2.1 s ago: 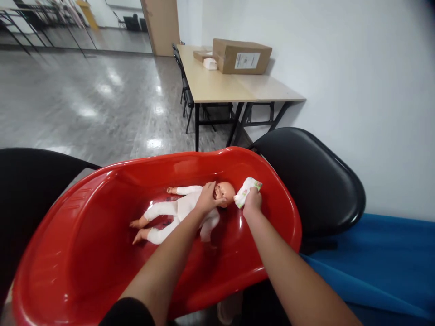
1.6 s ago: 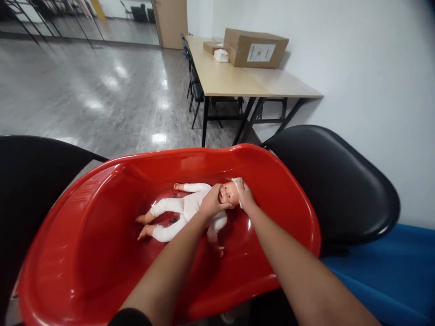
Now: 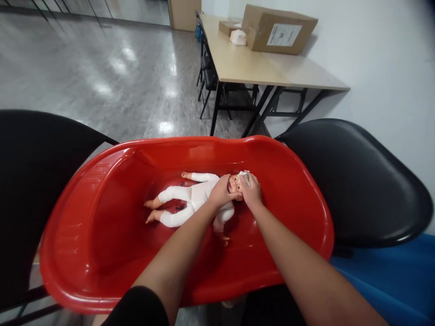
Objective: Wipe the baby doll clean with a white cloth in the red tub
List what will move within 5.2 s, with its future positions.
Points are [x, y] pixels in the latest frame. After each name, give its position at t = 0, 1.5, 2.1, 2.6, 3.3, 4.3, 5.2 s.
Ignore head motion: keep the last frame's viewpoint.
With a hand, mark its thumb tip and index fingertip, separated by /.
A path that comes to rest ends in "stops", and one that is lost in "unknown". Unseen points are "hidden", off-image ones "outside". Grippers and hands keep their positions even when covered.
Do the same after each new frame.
white cloth with green print: [245, 178] [243, 184] [242, 186] [243, 185] [245, 184] [236, 189] [258, 171]
baby doll with white body: [205, 195] [201, 196] [200, 196] [200, 196] [200, 196] [195, 200] [206, 196]
left hand: [241, 196]/[233, 177] [235, 199]/[228, 185] [236, 197]/[229, 183] [236, 198]/[230, 184] [234, 199]/[224, 172] [222, 202]/[215, 173] [212, 211]/[217, 186]

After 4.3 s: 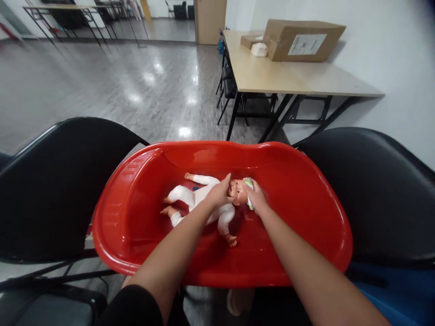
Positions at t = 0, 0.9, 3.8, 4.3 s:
white cloth with green print: [249, 191] [272, 176] [276, 183] [268, 184]
baby doll with white body: [209, 197] [220, 195] [220, 195] [217, 194]
left hand: [235, 202]/[229, 174] [224, 210]/[231, 187] [250, 199]/[245, 184] [250, 195]/[242, 178]
right hand: [244, 184]/[246, 179] [278, 166]/[272, 168] [281, 175]/[278, 174] [269, 174]/[263, 176]

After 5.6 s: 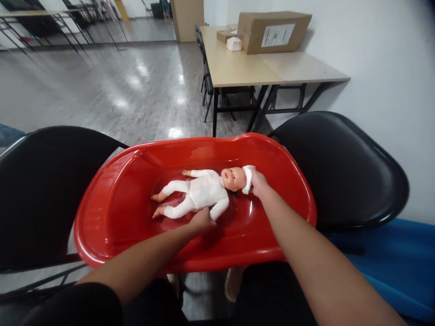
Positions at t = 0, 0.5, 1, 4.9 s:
white cloth with green print: [248, 178] [248, 179] [247, 179] [237, 179]
right hand: [250, 166]/[244, 170] [249, 166]/[243, 170] [249, 166]/[243, 170] [238, 169]/[235, 169]

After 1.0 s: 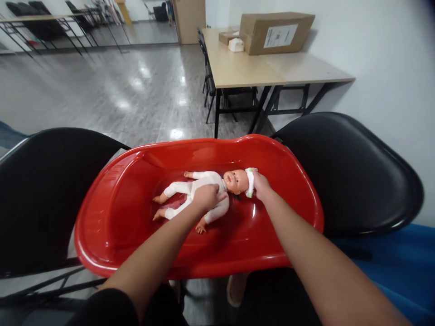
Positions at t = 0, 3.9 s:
white cloth with green print: [250, 181] [240, 181]
left hand: [226, 196]/[218, 193] [237, 193]/[225, 173]
right hand: [252, 168]/[246, 172] [242, 171]/[238, 171]

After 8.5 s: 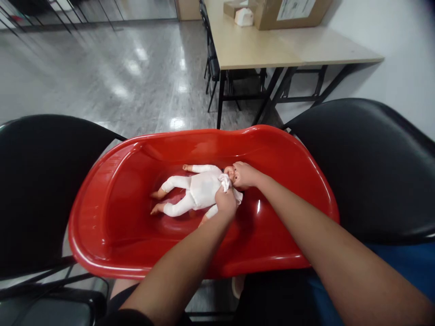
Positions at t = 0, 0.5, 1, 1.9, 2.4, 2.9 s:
white cloth with green print: [228, 186] [224, 176] [220, 167] [224, 179] [221, 175] [218, 171]
right hand: [231, 182]/[235, 174] [233, 188]/[235, 174] [235, 190]/[234, 174] [233, 186]/[234, 176] [232, 186]/[234, 176] [236, 190]/[235, 173]

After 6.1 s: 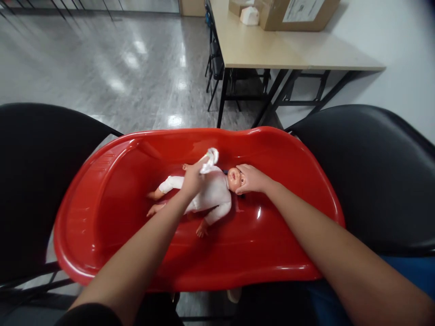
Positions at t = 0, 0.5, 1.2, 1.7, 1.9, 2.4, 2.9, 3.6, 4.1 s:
white cloth with green print: [210, 160] [219, 179] [222, 180] [215, 183] [208, 184] [192, 184] [216, 190] [203, 192] [189, 192]
left hand: [208, 169]/[210, 162] [219, 178]/[220, 174] [225, 182]/[225, 172] [216, 184]/[217, 176] [208, 183]/[209, 176] [191, 181]/[192, 179] [226, 201]/[226, 187] [205, 198]/[208, 186] [190, 199]/[194, 184]
right hand: [237, 192]/[238, 176] [239, 182]/[241, 167] [244, 169]/[242, 172] stops

